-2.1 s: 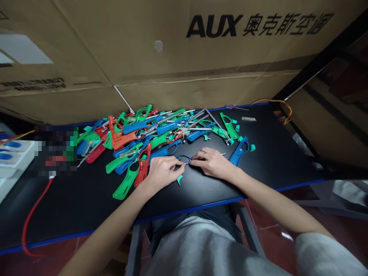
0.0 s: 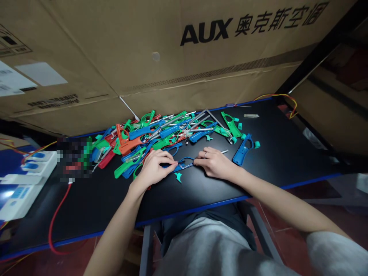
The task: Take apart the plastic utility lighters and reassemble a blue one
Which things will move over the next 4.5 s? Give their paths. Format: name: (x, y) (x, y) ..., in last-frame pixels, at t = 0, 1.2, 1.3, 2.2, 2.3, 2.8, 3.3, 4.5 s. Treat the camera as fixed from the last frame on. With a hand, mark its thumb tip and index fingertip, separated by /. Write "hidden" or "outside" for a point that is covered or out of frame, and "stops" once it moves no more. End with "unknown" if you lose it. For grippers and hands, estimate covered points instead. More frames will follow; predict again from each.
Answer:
small green trigger piece: (178, 177) (178, 177) (178, 177) (178, 177) (178, 177) (178, 177) (178, 177) (186, 161)
left hand: (178, 163)/(177, 167) (178, 162)/(179, 161) (179, 163)/(182, 164) (179, 162)/(181, 161) (178, 163)/(182, 161) (178, 168)/(180, 163) (177, 167)/(180, 163) (179, 170)/(180, 166)
right hand: (199, 163)/(194, 164) (197, 163)/(195, 161) (196, 163)/(194, 161) (196, 162)/(195, 162) (196, 163)/(195, 162) (196, 163)/(196, 164) (187, 174)/(189, 166) (191, 163)/(189, 164)

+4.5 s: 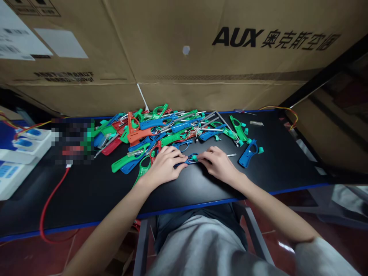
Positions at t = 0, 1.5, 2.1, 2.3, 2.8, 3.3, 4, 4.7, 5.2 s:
blue lighter body with metal barrel: (191, 160) (192, 160) (193, 159) (193, 159) (193, 159) (193, 159) (193, 159) (201, 159) (199, 158)
left hand: (188, 165)/(188, 161) (188, 164)/(188, 160) (188, 165)/(190, 161) (188, 164)/(189, 161) (188, 164)/(189, 161) (188, 164)/(189, 161) (188, 164)/(189, 160) (200, 163)/(200, 158) (197, 161)/(199, 161)
right hand: (200, 159)/(198, 160) (200, 160)/(199, 161) (200, 158)/(200, 159) (200, 159)/(200, 160) (201, 158)/(201, 159) (200, 160)/(201, 162) (200, 160)/(202, 163) (207, 162)/(204, 150) (202, 163)/(200, 152)

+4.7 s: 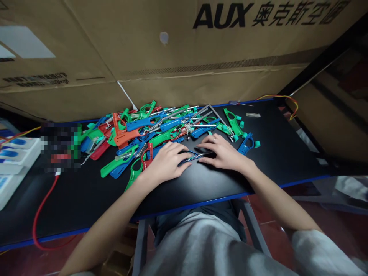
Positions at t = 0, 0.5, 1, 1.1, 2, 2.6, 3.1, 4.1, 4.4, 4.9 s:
blue lighter body with metal barrel: (194, 157) (192, 156) (188, 157) (188, 157) (186, 157) (185, 157) (186, 156) (194, 157) (191, 158) (191, 158)
blue lighter cover half: (246, 145) (246, 145) (246, 145) (246, 145) (246, 145) (246, 145) (246, 145) (231, 174) (214, 181) (211, 175)
left hand: (191, 163)/(192, 157) (188, 161)/(191, 160) (186, 162)/(188, 157) (186, 164)/(187, 158) (186, 159)/(186, 155) (186, 158)/(184, 154) (181, 158)/(182, 153) (186, 155)/(185, 144) (156, 137)/(156, 124) (150, 135)/(155, 132)
right hand: (199, 161)/(195, 148) (194, 162)/(192, 151) (193, 160)/(192, 152) (193, 160)/(192, 152) (194, 161)/(190, 159) (194, 161)/(191, 160) (194, 159)/(189, 158) (224, 191)/(221, 179) (229, 179)/(226, 164) (221, 179)/(217, 173)

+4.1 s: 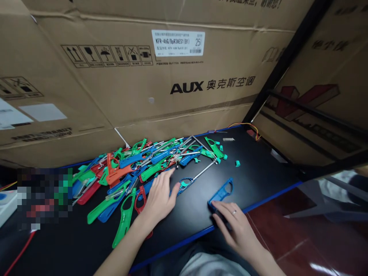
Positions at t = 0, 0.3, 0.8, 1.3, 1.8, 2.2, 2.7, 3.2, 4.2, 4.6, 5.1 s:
small green trigger piece: (184, 184) (184, 184) (184, 184) (184, 184) (184, 184) (184, 184) (182, 184) (177, 183) (183, 182) (187, 177) (190, 181)
blue lighter cover half: (220, 195) (208, 207) (204, 201) (205, 204) (187, 195) (178, 191) (179, 188) (176, 187) (179, 186) (181, 181) (185, 183)
left hand: (178, 184)/(176, 173) (149, 171)/(148, 159) (144, 169)/(148, 166) (150, 170)/(151, 166) (157, 174)/(158, 174) (165, 181)/(166, 180) (177, 195)/(176, 186) (169, 194)/(169, 188) (177, 193)/(178, 186) (178, 188)/(181, 177) (181, 190)/(181, 185)
right hand: (218, 216)/(212, 203) (220, 201)/(215, 186) (213, 203)/(209, 197) (214, 215)/(206, 189) (198, 194)/(191, 179) (186, 190)/(180, 179) (188, 189)/(182, 175) (187, 185)/(184, 177) (195, 182)/(186, 171) (199, 175)/(189, 173) (200, 178)/(193, 174)

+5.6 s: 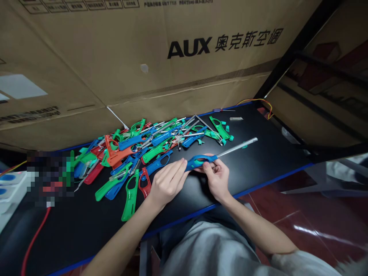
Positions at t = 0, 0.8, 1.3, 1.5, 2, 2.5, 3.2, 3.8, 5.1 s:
blue lighter body with metal barrel: (197, 163) (199, 170) (198, 173) (197, 172) (204, 173) (200, 159) (197, 158) (197, 160) (201, 159)
small green trigger piece: (198, 163) hidden hidden hidden hidden (205, 156) (195, 158) (195, 159) (199, 160)
blue lighter cover half: (194, 162) (194, 173) (194, 177) (192, 176) (198, 176) (195, 164) (191, 161) (191, 162) (195, 163)
left hand: (186, 173)/(192, 162) (196, 180)/(194, 170) (196, 181)/(196, 177) (195, 180)/(195, 179) (192, 179)/(193, 175) (189, 177)/(187, 161) (186, 169)/(186, 159) (184, 169)/(185, 162) (187, 174)/(189, 166)
right hand: (204, 162)/(203, 157) (207, 166)/(200, 165) (206, 166)/(202, 166) (206, 165)/(198, 163) (218, 173)/(207, 169) (213, 146)/(205, 149) (205, 157)/(201, 149) (202, 161)/(201, 154) (211, 156)/(204, 149)

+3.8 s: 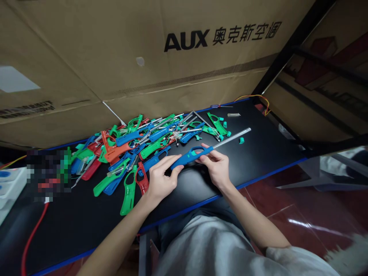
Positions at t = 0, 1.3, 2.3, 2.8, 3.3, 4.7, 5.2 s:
blue lighter body with metal barrel: (194, 155) (197, 154) (203, 159) (203, 160) (202, 158) (180, 158) (175, 152)
small green trigger piece: (192, 154) (196, 155) (203, 160) (204, 159) (204, 157) (178, 158) hidden
blue lighter cover half: (189, 157) (192, 158) (198, 161) (198, 161) (196, 161) (177, 169) (172, 163)
left hand: (181, 164)/(182, 157) (184, 169)/(186, 161) (190, 176)/(187, 166) (189, 173)/(186, 166) (188, 171)/(186, 167) (180, 163)/(181, 173) (172, 156)/(178, 169)
right hand: (199, 156)/(198, 150) (208, 151)/(201, 145) (218, 155)/(209, 154) (221, 152)/(213, 151) (217, 152)/(211, 150) (186, 147)/(180, 149) (178, 142)/(172, 145)

